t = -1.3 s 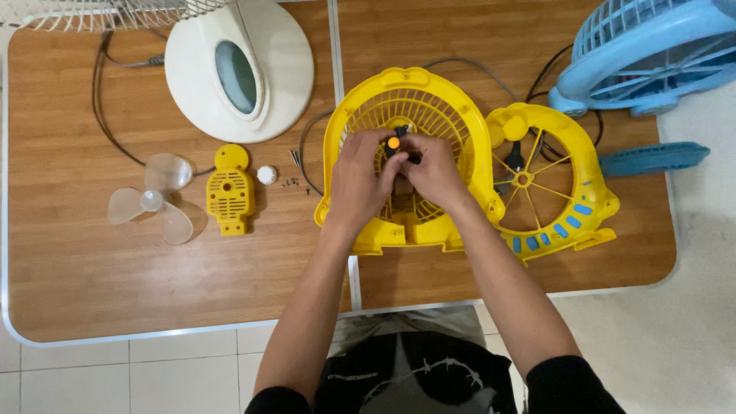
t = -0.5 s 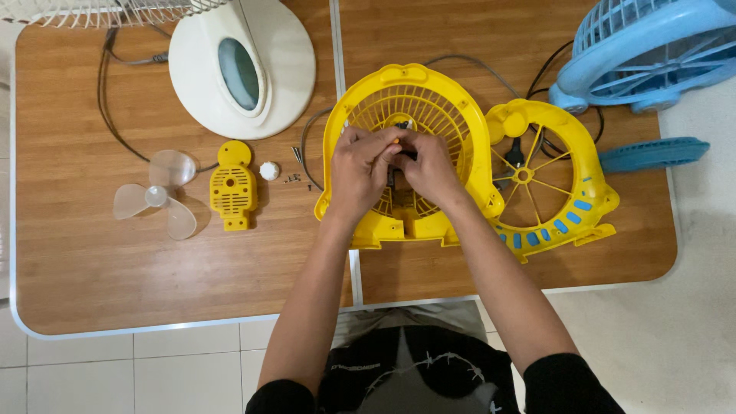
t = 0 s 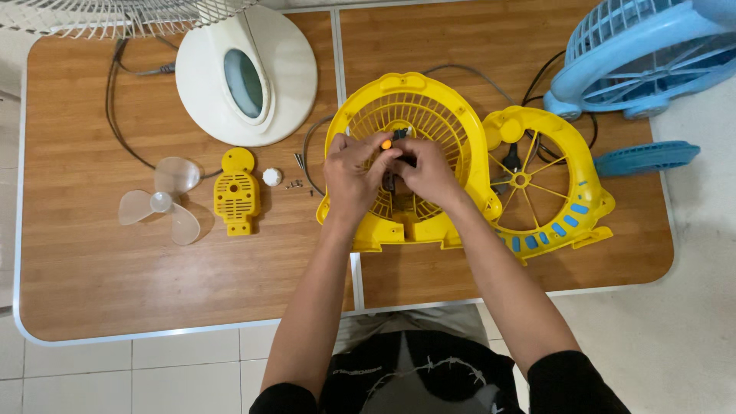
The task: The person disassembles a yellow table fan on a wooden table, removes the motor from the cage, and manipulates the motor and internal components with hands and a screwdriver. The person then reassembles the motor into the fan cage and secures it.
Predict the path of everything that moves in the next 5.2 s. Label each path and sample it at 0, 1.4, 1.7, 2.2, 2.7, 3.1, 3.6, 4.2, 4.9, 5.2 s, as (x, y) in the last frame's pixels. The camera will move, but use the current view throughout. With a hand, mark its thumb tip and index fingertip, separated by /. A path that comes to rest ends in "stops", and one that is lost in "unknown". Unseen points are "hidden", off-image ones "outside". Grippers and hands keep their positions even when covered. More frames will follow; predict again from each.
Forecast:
left hand: (399, 154)/(389, 134) (391, 149)/(392, 127) (390, 151)/(395, 125) (401, 155)/(375, 145) (390, 150)/(397, 127) (403, 157)/(386, 139) (393, 151)/(397, 129) (387, 148)/(392, 117) (390, 154)/(391, 120) (388, 147)/(385, 126)

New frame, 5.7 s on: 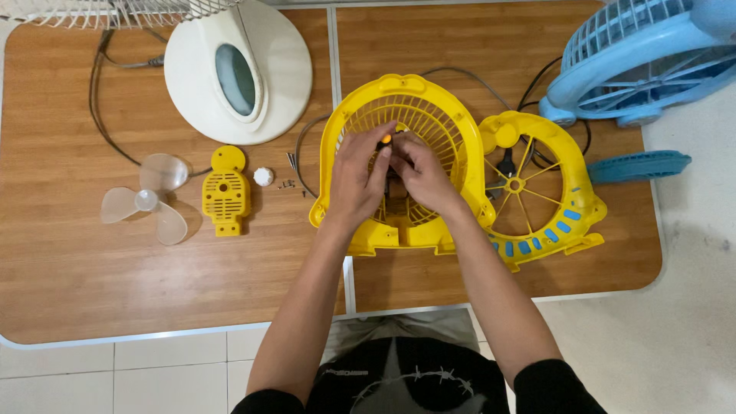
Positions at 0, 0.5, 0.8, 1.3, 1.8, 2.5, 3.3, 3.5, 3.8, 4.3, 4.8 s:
black and orange screwdriver: (385, 143) (386, 142) (389, 143) (381, 145) (384, 142) (376, 140) (356, 137) (347, 137) (314, 148) (263, 171) (273, 169)
long metal screw: hidden hidden hidden hidden hidden hidden (390, 148) (393, 140) (350, 142) (275, 160) hidden
left hand: (389, 152)/(393, 123) (386, 155)/(385, 126) (393, 154)/(385, 133) (384, 159)/(388, 123) (388, 157)/(388, 123) (387, 150)/(373, 129) (366, 143)/(354, 121) (352, 138)/(350, 121) (346, 164)/(329, 121) (286, 182)/(268, 158) (282, 181)/(274, 166)
right hand: (389, 157)/(381, 147) (390, 162)/(386, 149) (388, 162)/(387, 145) (389, 162)/(382, 146) (389, 164)/(387, 155) (385, 171)/(387, 153) (400, 148)/(397, 143) (401, 145)/(397, 136) (356, 149)/(354, 130) (284, 167)/(285, 143) (302, 171)/(296, 157)

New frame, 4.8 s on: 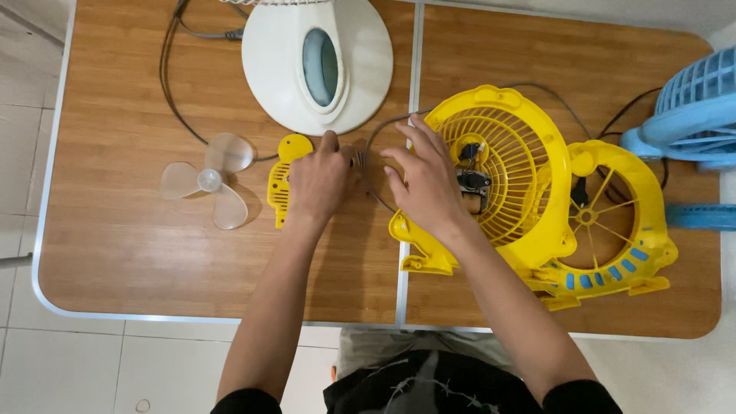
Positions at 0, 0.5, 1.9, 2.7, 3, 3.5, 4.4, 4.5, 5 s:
black and orange screwdriver: (348, 161) (355, 149) (519, 171) (522, 167) (522, 168) (521, 170) (524, 171) (524, 171) (518, 170)
left hand: (356, 175)/(350, 158) (362, 160)/(357, 136) (526, 184)/(534, 156) (527, 179)/(538, 151) (525, 181)/(540, 152) (522, 182)/(539, 151) (525, 176)/(533, 160) (528, 177)/(530, 159) (520, 178)/(523, 156)
right hand: (389, 170)/(385, 155) (417, 161)/(412, 148) (513, 188)/(517, 179) (513, 183)/(513, 164) (510, 187)/(512, 167) (509, 187)/(505, 170) (518, 187)/(509, 173) (515, 187)/(505, 180) (507, 180)/(512, 168)

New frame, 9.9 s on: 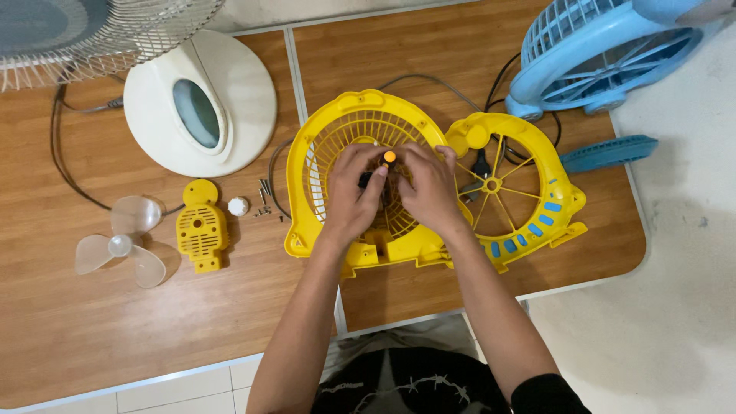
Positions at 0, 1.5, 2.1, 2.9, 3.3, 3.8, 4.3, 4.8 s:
left hand: (383, 170)/(385, 149) (398, 176)/(381, 156) (397, 174)/(379, 158) (386, 178)/(386, 147) (390, 178)/(379, 158) (389, 177)/(382, 154) (388, 175)/(383, 154) (383, 179)/(384, 147)

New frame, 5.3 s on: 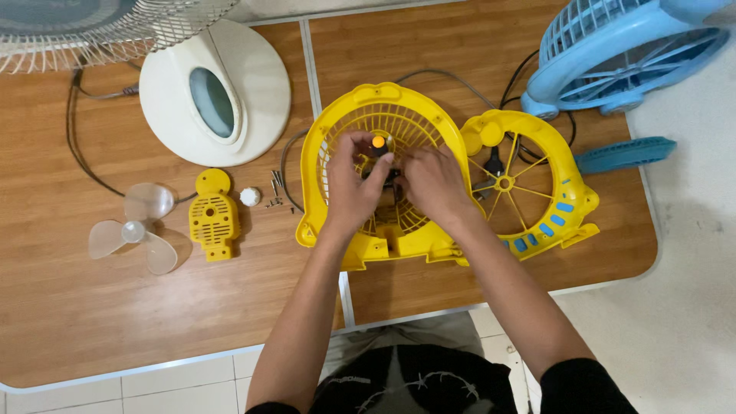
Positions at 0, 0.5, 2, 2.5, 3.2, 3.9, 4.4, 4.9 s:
black and orange screwdriver: (379, 147) (381, 162) (297, 206) (265, 194) (266, 189) (371, 175) stops
long metal screw: hidden hidden (307, 178) hidden hidden (267, 198) stops
left hand: (390, 154)/(374, 137) (375, 177)/(373, 156) (312, 211)/(304, 178) (268, 204)/(265, 185) (277, 195)/(267, 172) (358, 179)/(360, 177) (367, 186)/(360, 169) (377, 181)/(367, 162)
right hand: (403, 181)/(406, 171) (406, 180)/(408, 176) (315, 183)/(317, 160) (298, 198)/(296, 184) (326, 182)/(314, 166) (406, 186)/(399, 169) (401, 177)/(405, 166) (403, 173)/(408, 157)

